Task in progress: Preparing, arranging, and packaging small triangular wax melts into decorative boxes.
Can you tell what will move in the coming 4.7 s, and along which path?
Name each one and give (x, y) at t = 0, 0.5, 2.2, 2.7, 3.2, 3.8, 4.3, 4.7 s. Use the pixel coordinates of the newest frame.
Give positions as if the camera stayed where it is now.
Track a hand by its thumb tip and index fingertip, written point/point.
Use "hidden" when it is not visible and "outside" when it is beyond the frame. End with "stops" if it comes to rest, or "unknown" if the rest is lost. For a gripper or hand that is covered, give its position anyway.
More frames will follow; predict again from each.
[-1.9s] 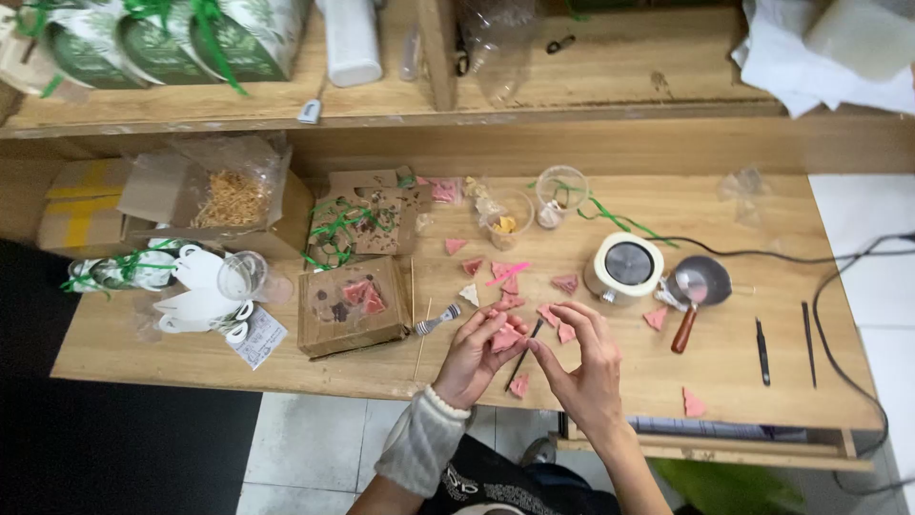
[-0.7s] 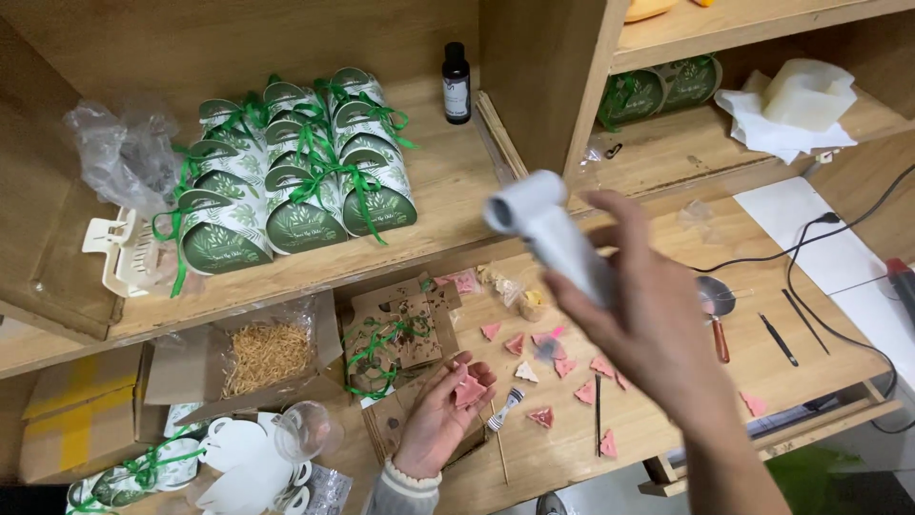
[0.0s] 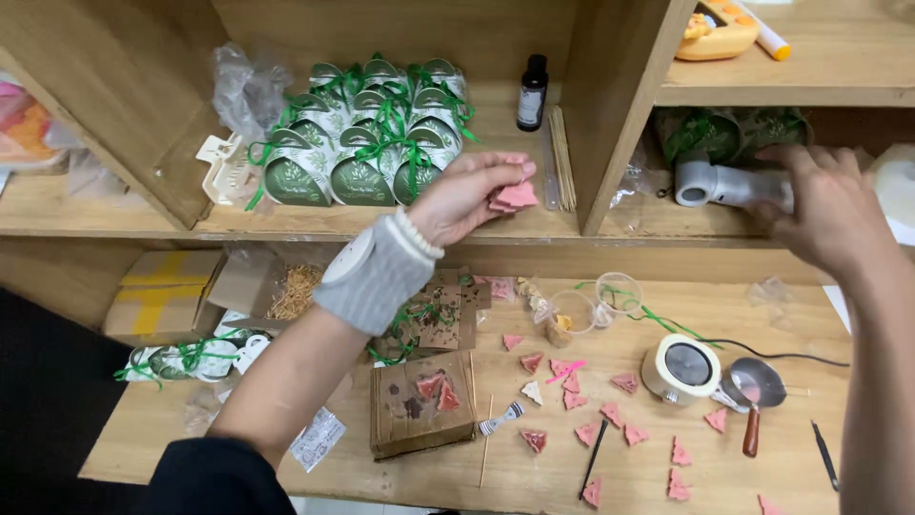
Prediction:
white handheld blower: (732, 186) (698, 183) stops
pink triangular wax melt: (515, 195) (482, 212) (467, 180) stops
pink triangular wax melt: hidden hidden (457, 205) (467, 230) (466, 226) (453, 235) (441, 211) (475, 167)
pink triangular wax melt: hidden hidden (474, 214) (484, 238) (485, 234) (472, 243) (446, 260) (405, 272)
left hand: (523, 165)/(529, 162) (469, 190)/(485, 191) (446, 159)/(477, 171) (464, 190)/(488, 196) (463, 183)/(494, 190) (426, 168)/(489, 179) (403, 184)/(465, 198) (357, 210)/(414, 222)
right hand: (758, 207)/(778, 154) (480, 225)/(474, 179) unknown

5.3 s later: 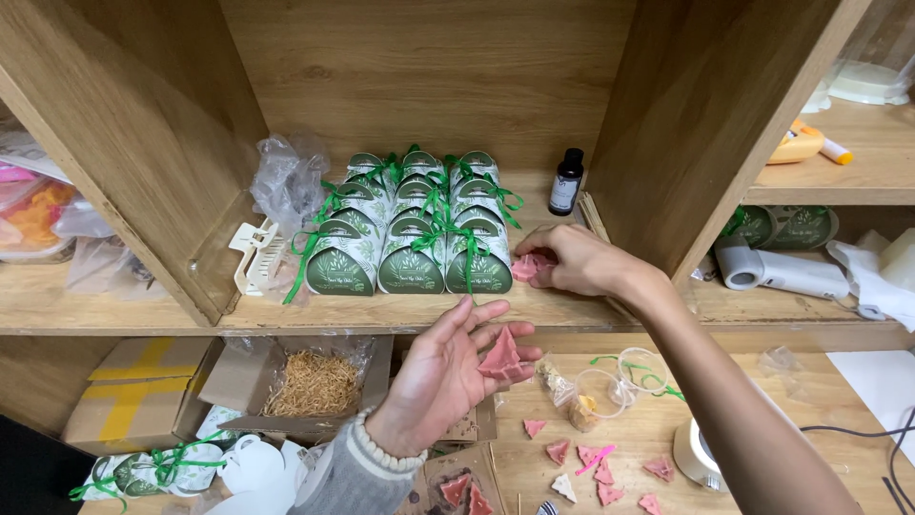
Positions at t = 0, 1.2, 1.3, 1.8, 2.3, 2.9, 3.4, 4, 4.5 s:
pink triangular wax melt: (523, 269) (538, 283) (535, 284) (535, 284) (530, 284) (522, 267) stops
pink triangular wax melt: (502, 355) (498, 355) (502, 353) (511, 350) (509, 349) (514, 345) (544, 329) (559, 298) (554, 267)
left hand: (462, 297)/(507, 308) (461, 298)/(505, 313) (466, 298)/(510, 312) (476, 295)/(521, 309) (475, 294)/(519, 306) (482, 291)/(520, 305) (512, 292)/(544, 294) (552, 315)/(539, 277) (543, 296)/(526, 251)
right hand: (535, 284)/(517, 250) (566, 285)/(524, 264) (564, 284)/(522, 261) (567, 250)/(558, 219) (541, 270)/(529, 259) (515, 277)/(521, 239) (553, 348)/(538, 325) (572, 325)/(561, 272) (568, 268)/(563, 251)

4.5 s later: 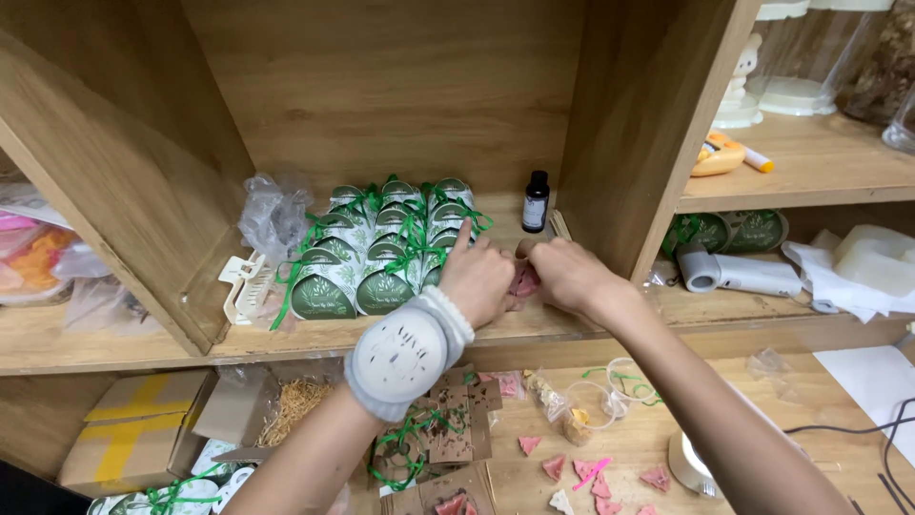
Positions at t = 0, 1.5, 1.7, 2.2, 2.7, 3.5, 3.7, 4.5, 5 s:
pink triangular wax melt: hidden hidden hidden hidden (729, 478) outside (665, 504) (510, 326) (491, 320)
left hand: (515, 309)/(496, 267) (498, 282)/(503, 264) (498, 294)/(509, 250) (495, 306)/(509, 253) (581, 353)/(566, 286) outside (598, 512)/outside (472, 328)/(471, 301) (468, 337)/(479, 304)
right hand: (537, 280)/(531, 265) (530, 290)/(510, 250) (541, 291)/(514, 243) (535, 298)/(516, 242) (676, 399)/(667, 307) outside outside/(670, 496) (501, 346)/(504, 316) (485, 337)/(503, 306)

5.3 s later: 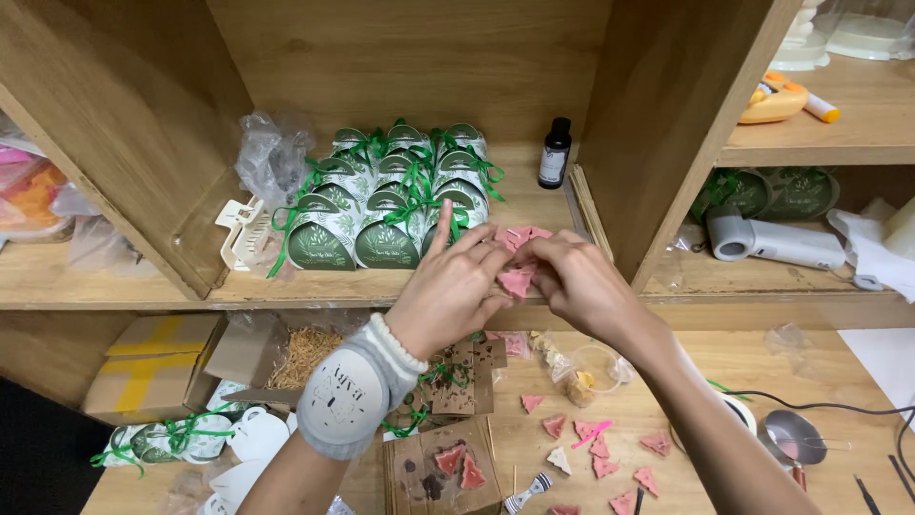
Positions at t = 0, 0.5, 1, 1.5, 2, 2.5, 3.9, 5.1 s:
pink triangular wax melt: (515, 282) (516, 277) (517, 263) (512, 255) stops
pink triangular wax melt: (747, 498) (747, 498) (747, 498) (747, 498) (739, 498) (662, 472) (534, 262) (525, 252)
left hand: (498, 303)/(508, 259) (520, 298)/(506, 289) (524, 270)/(508, 259) (578, 322)/(570, 297) (664, 489)/(661, 481) (547, 351)/(540, 334) (514, 305)/(514, 287) (642, 476)/(638, 450)
right hand: (540, 277)/(525, 259) (528, 257)/(508, 235) (531, 241)/(515, 222) (719, 406)/(697, 379) (724, 512)/(751, 497) (659, 482)/(660, 459) (558, 268)/(539, 243) outside

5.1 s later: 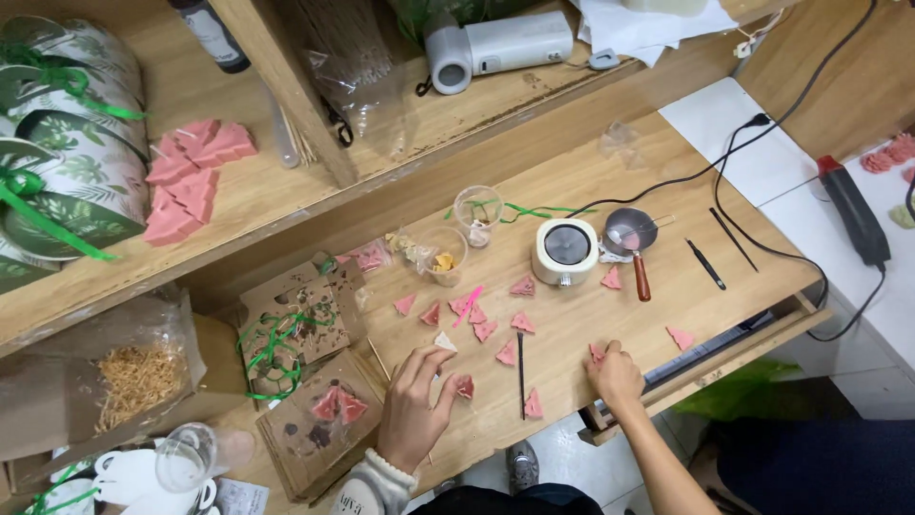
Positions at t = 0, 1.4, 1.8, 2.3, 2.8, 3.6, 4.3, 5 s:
pink triangular wax melt: (596, 353) (241, 209) (218, 190) (197, 212) (198, 199) stops
pink triangular wax melt: (679, 338) hidden hidden hidden (671, 336) (553, 335) (247, 196) (234, 189)
left hand: (457, 379)/(449, 354) (135, 293)/(124, 266) (151, 290)/(143, 269) (146, 299)/(129, 274) (430, 371)/(428, 352) (416, 371)/(410, 345) (191, 291)/(152, 249) (142, 312)/(109, 280)
right hand: (582, 360)/(610, 354) (231, 220)/(216, 199) (171, 214)/(231, 192) (134, 223)/(179, 195) (664, 329)/(662, 321) (553, 352)/(546, 324) (217, 234)/(258, 213) (216, 202)/(199, 171)

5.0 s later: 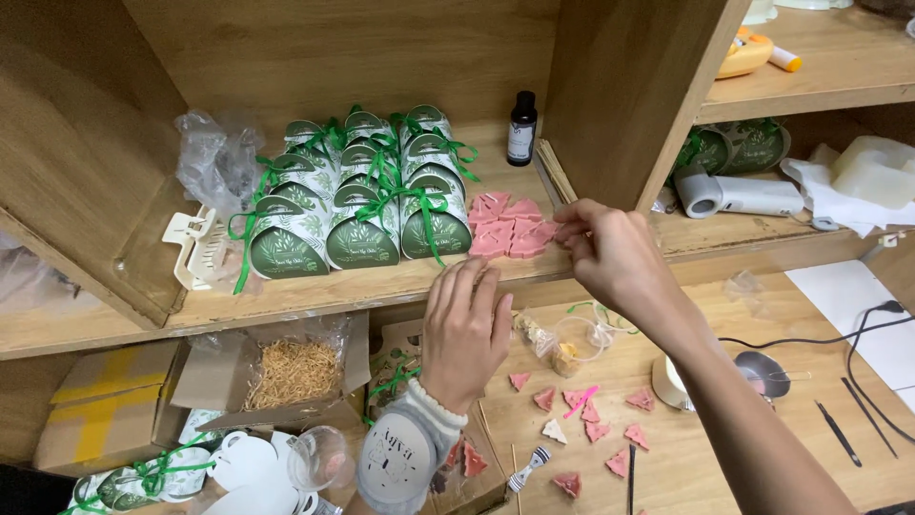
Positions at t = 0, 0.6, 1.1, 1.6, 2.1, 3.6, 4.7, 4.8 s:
pink triangular wax melt: (618, 462) (618, 462) (618, 462) (606, 433) (575, 315) (484, 209) stops
pink triangular wax melt: (635, 507) (635, 507) (635, 507) (635, 507) (635, 507) (641, 489) (523, 207) (528, 208)
left hand: (506, 296)/(493, 269) (520, 303)/(514, 271) (568, 450)/(559, 446) (602, 472)/(597, 454) (549, 408)/(538, 391) (614, 439)/(610, 431) (478, 407)/(470, 403) (488, 406)/(480, 405)
right hand: (581, 238)/(566, 216) (540, 261)/(535, 254) (631, 421)/(627, 410) (602, 436)/(603, 429) (585, 332)/(582, 297) (638, 490)/(643, 481) (547, 218)/(520, 184) (572, 234)/(542, 197)

